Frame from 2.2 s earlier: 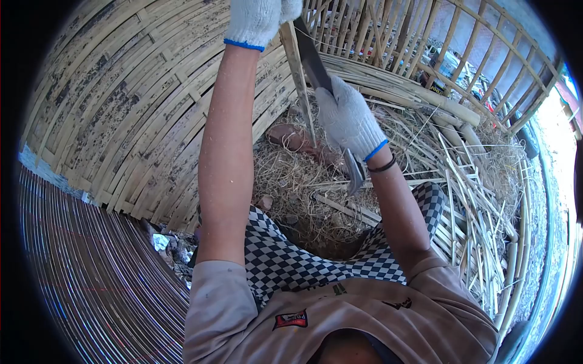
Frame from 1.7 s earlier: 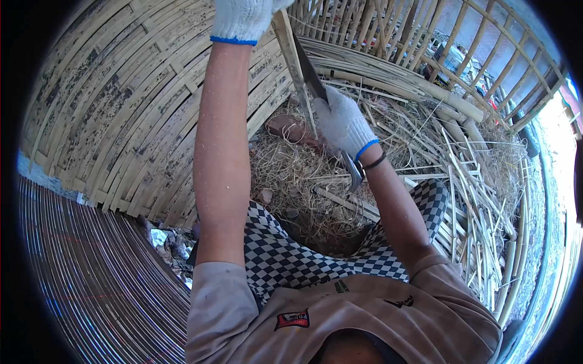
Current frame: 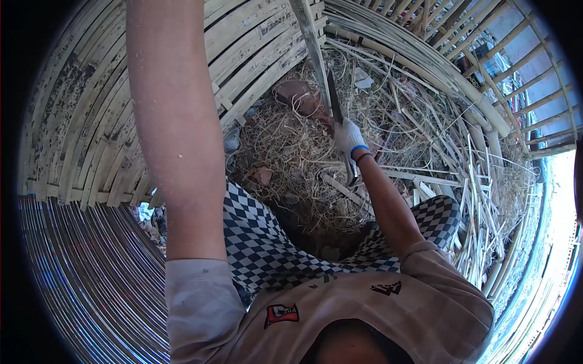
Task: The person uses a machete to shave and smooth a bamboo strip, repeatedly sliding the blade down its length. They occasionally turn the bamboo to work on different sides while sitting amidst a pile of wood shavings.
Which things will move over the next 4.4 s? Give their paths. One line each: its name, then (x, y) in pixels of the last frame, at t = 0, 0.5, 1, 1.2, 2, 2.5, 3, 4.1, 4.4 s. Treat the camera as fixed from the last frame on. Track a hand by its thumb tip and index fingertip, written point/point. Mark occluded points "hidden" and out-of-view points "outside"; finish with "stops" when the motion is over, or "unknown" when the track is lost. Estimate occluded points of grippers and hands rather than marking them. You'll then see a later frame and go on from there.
machete with metal handle: hidden hidden (338, 115) (338, 84) (357, 71) (470, 66) (520, 50) (518, 122) (492, 97)

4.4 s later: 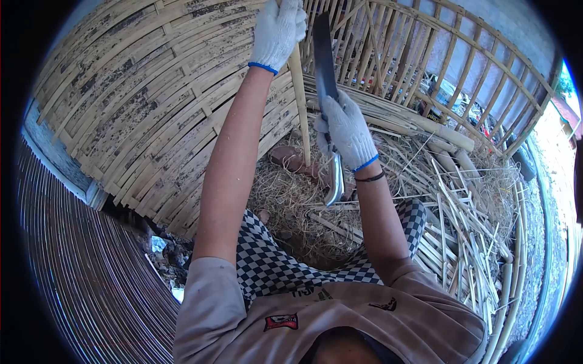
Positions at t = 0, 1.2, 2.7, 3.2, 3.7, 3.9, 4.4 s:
machete with metal handle: (328, 89) (296, 77) hidden hidden hidden (297, 135) (313, 164)
long bamboo strip: (295, 64) (283, 77) hidden hidden hidden (261, 83) (241, 104)
left hand: outside/(298, 8) (266, 1)/(274, 13) unknown
right hand: (327, 98)/(325, 107) (292, 91)/(302, 92) unknown

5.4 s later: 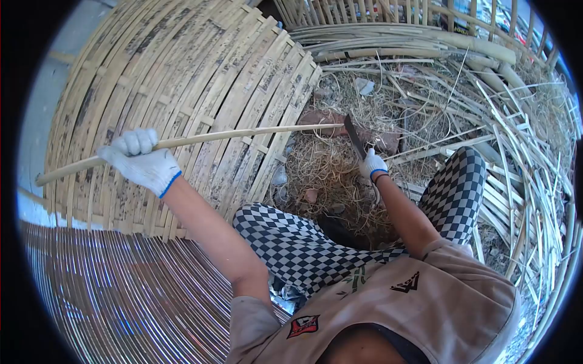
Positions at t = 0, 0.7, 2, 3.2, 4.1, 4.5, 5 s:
machete with metal handle: (358, 146) (358, 164) (358, 164) (361, 159) (355, 139) (346, 130) (307, 136)
long bamboo strip: (200, 138) (348, 142) (316, 111) (204, 129) (212, 115) (184, 144) (194, 144)
left hand: (98, 149)/(127, 163) (236, 168)/(255, 157) (311, 140)/(306, 139) (240, 120)/(243, 115) (247, 113)/(248, 111) (187, 127)/(203, 121) (202, 124)/(221, 136)
right hand: (358, 159)/(369, 154) (404, 108)/(390, 107) (379, 134)/(373, 128) (363, 188)/(374, 179) (354, 161)/(357, 164) (347, 162)/(353, 161) (328, 170)/(334, 158)

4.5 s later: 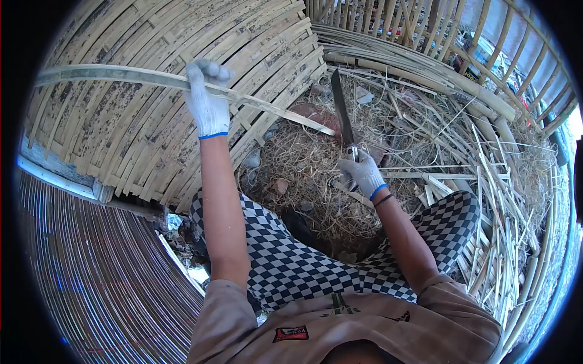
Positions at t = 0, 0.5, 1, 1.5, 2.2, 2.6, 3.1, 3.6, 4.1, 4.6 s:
machete with metal handle: (347, 129) (308, 122) (306, 118) (308, 123) (273, 124) (288, 120) (328, 136) (307, 107) (306, 103) (300, 107)
long bamboo strip: (178, 82) (194, 81) (215, 111) (219, 118) (213, 121) (209, 120) (199, 108) (237, 75) (246, 71) (234, 74)
left hand: (191, 62)/(209, 63) (215, 60)/(229, 83) (240, 87)/(256, 113) (239, 93)/(256, 120) (227, 95)/(248, 121) (227, 95)/(247, 121) (212, 88)/(240, 114) (253, 56)/(271, 89) (263, 51)/(278, 86) (253, 54)/(266, 87)
right hand: (341, 162)/(347, 163) (322, 164)/(330, 154) (324, 167)/(328, 154) (327, 167)/(330, 156) (320, 161)/(321, 154) (321, 160)/(322, 154) (341, 166)/(344, 164) (336, 148)/(334, 144) stops

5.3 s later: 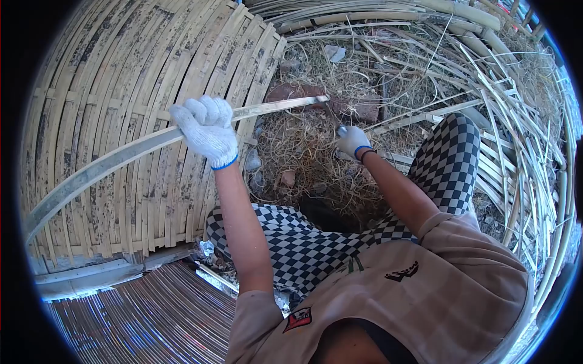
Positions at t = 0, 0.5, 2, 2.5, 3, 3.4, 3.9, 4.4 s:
machete with metal handle: (330, 111) (340, 110) (290, 107) (307, 105) (317, 112) (335, 117) (318, 95) (328, 112)
long bamboo strip: (164, 137) (152, 127) (154, 132) (152, 136) (149, 140) (151, 139) (162, 76) (173, 36)
left hand: (169, 108)/(199, 125) (146, 147)/(192, 104) (148, 122)/(193, 125) (142, 125)/(183, 130) (144, 127)/(183, 133) (149, 121)/(184, 132) (171, 53)/(196, 80) (190, 18)/(209, 45)
right hand: (338, 139)/(340, 133) (344, 136)/(349, 140) (312, 132)/(313, 130) (321, 135)/(324, 134) (328, 138)/(330, 133) (343, 147)/(344, 143) (331, 125)/(334, 122) (333, 137)/(337, 137)

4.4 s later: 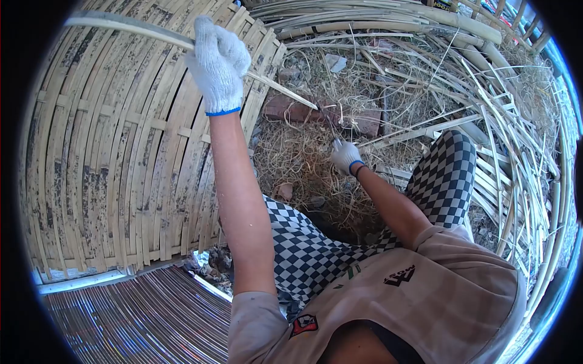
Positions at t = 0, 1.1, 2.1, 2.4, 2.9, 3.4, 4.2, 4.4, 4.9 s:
machete with metal handle: (329, 124) (331, 130) (323, 72) (326, 120) (328, 125) (327, 112) (327, 125) (314, 92) (329, 135)
long bamboo strip: (178, 39) (170, 53) (168, 60) (165, 65) (164, 66) (165, 68) (163, 73) (163, 72) (184, 61)
left hand: (199, 18)/(219, 52) (188, 32)/(208, 64) (181, 40)/(205, 71) (183, 41)/(201, 72) (182, 44)/(200, 74) (182, 46)/(200, 74) (176, 51)/(196, 81) (177, 50)/(196, 80) (237, 64)/(242, 75)
right hand: (333, 150)/(336, 150) (335, 152)/(338, 153) (317, 118)/(321, 118) (328, 153)/(332, 157) (330, 157)/(335, 157) (326, 145)/(328, 148) (326, 155)/(330, 157) (318, 137)/(323, 141) (327, 165)/(331, 169)

